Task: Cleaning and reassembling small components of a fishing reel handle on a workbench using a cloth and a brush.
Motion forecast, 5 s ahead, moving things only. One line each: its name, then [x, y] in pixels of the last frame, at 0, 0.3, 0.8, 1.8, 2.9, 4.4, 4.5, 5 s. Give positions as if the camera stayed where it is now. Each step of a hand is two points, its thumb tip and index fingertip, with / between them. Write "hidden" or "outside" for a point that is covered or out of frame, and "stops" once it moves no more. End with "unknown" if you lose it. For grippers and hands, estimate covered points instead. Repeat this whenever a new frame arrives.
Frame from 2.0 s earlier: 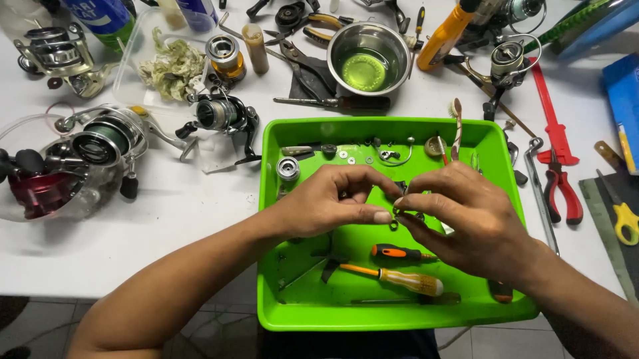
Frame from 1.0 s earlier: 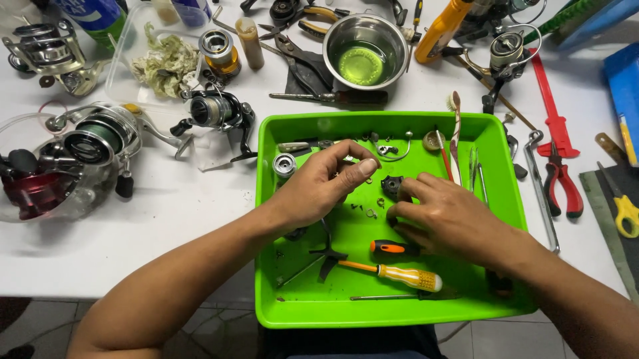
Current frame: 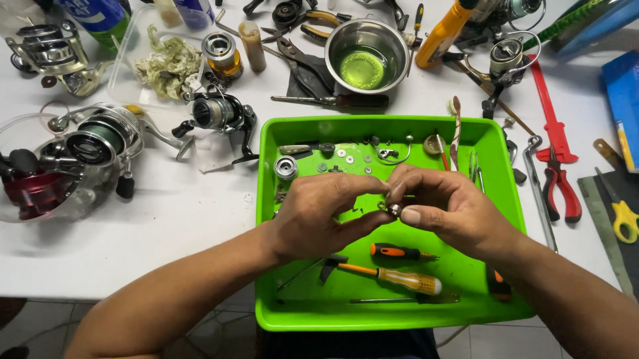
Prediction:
white tissue wad: [444, 220] [444, 220] [444, 220] [414, 197] [385, 191] [406, 178] [411, 183] [401, 181]
small black round cap: [395, 209] [400, 206] [407, 211] [421, 221] stops
small brass shaft: hidden hidden [384, 189] [386, 188] hidden hidden hidden [373, 177]
left hand: [387, 210]/[392, 182] [387, 215]/[386, 187] [383, 202]/[385, 194] [381, 197]/[386, 189] [374, 185]/[380, 187] [386, 198]/[393, 151] [385, 203]/[382, 145] [381, 182]/[389, 163]
right hand: [400, 214]/[390, 204] [405, 212]/[398, 198] [389, 208]/[391, 180] [419, 198]/[422, 179] [380, 191]/[384, 165] [392, 180]/[381, 178] [393, 182]/[386, 181] [404, 193]/[375, 170]

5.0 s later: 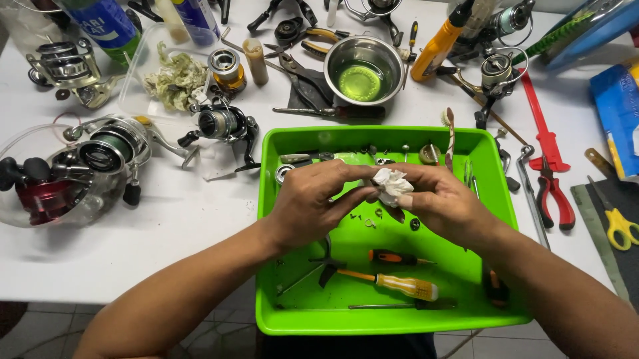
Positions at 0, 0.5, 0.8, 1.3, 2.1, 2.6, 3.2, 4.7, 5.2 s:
white tissue wad: [392, 185] [392, 198] [390, 198] [392, 196] [394, 180] [386, 187] [379, 190] [378, 182] [379, 182]
left hand: [376, 188]/[383, 170] [378, 210]/[383, 202] [378, 210]/[383, 210] [380, 214]/[375, 200] [376, 197]/[365, 176] [380, 196]/[375, 192] [374, 198]/[377, 195] [370, 190]/[376, 185] [369, 186]/[371, 179]
right hand: [399, 199]/[371, 178] [386, 212]/[376, 209] [384, 207]/[374, 215] [392, 205]/[383, 206] [394, 192]/[380, 178] [392, 190]/[382, 171] [388, 191]/[381, 176] [381, 189]/[379, 181] [391, 183]/[393, 175]

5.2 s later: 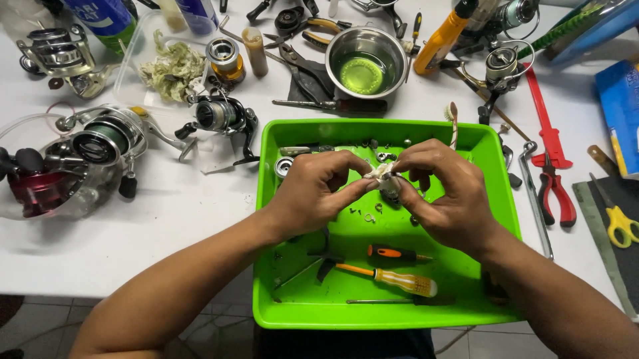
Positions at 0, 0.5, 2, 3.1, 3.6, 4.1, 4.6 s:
white tissue wad: [381, 177] [378, 180] [381, 183] [388, 180] [385, 177] [400, 167] [389, 186]
small brass shaft: hidden hidden [349, 181] hidden hidden [372, 171] [376, 177]
left hand: [371, 180]/[373, 173] [366, 177]/[364, 175] [334, 137]/[376, 144] [373, 180]/[374, 167] [376, 189]/[376, 169] [367, 177]/[371, 164] [373, 185]/[371, 171]
right hand: [393, 178]/[395, 170] [395, 181]/[394, 170] [380, 194]/[383, 171] [382, 180]/[386, 172] [387, 183]/[386, 177] [395, 175]/[395, 154] [385, 182]/[382, 176]

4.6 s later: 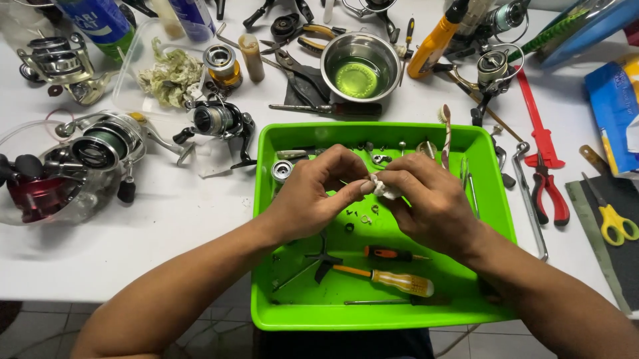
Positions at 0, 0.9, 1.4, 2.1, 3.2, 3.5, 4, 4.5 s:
white tissue wad: [383, 186] [433, 225] [434, 235] [434, 251] hidden hidden [460, 245] [444, 233]
stubby black and orange screwdriver: [392, 253] [392, 253] [392, 253] [392, 253] [393, 249] [411, 252] [417, 238] [417, 238]
small brass shaft: [370, 178] [357, 170] [348, 176] hidden hidden hidden hidden hidden
left hand: [368, 186]/[366, 172] [350, 164]/[357, 152] [343, 177]/[347, 163] [338, 168]/[343, 161] [340, 209]/[351, 207] [331, 219]/[347, 211] [346, 217]/[347, 199] [364, 204]/[362, 202]
right hand: [380, 184]/[377, 178] [430, 241]/[443, 225] [359, 236]/[354, 217] [371, 83]/[378, 77] [406, 263]/[404, 243] [421, 266]/[426, 245] [451, 250]/[458, 243] [438, 232]/[441, 220]

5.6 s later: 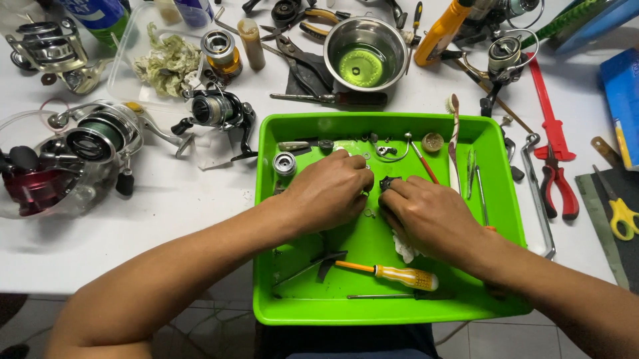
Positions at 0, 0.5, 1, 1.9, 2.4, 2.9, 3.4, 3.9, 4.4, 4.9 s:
white tissue wad: [405, 248] [405, 248] [413, 247] [415, 247] [413, 244] [413, 237] [412, 234] [424, 225] [410, 191] [382, 187]
left hand: [359, 192]/[365, 184] [370, 212]/[375, 201] [401, 238]/[399, 232] [407, 239]/[404, 237] [397, 236]/[409, 227] [399, 239]/[412, 215] [400, 238]/[418, 211] [410, 221]/[411, 201] [398, 185]/[399, 180] [380, 175]/[376, 179]
right hand: [387, 211]/[392, 207] [412, 222]/[418, 216] [427, 251]/[420, 236] [424, 256]/[430, 242] [420, 240]/[418, 234] [415, 260]/[425, 218] [415, 247]/[410, 225] [425, 232]/[420, 224] [404, 202]/[402, 172] [387, 186]/[382, 166]

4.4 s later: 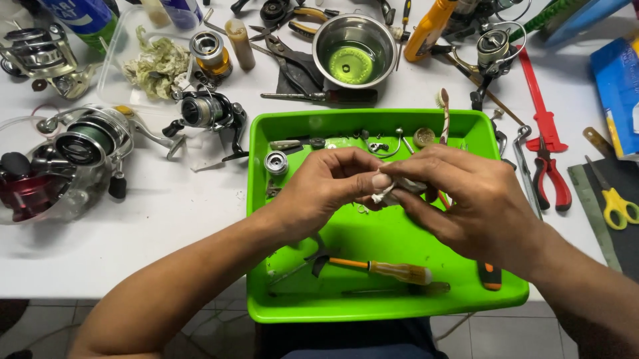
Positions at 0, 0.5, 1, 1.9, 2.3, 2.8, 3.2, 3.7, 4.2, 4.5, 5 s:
white tissue wad: [395, 187] [369, 185] [377, 191] [372, 175] [378, 176] [375, 180] [372, 180] [368, 177] [367, 171] [372, 163] [366, 168]
left hand: [385, 183]/[387, 177] [367, 173]/[364, 176] [369, 185]/[379, 180] [363, 173]/[365, 172] [367, 178]/[378, 167] [369, 183]/[381, 175] [366, 174]/[381, 167] [360, 163]/[376, 168] [365, 168]/[380, 171] [366, 176]/[356, 159] [367, 171]/[371, 157]
right hand: [391, 199]/[387, 169] [373, 183]/[367, 164] [383, 190]/[376, 175] [376, 172]/[373, 167] [380, 181]/[368, 156] [378, 183]/[369, 158] [372, 177]/[362, 156] [370, 166]/[358, 149] [368, 167]/[355, 146] [386, 143]/[371, 132] [379, 160]/[376, 151]

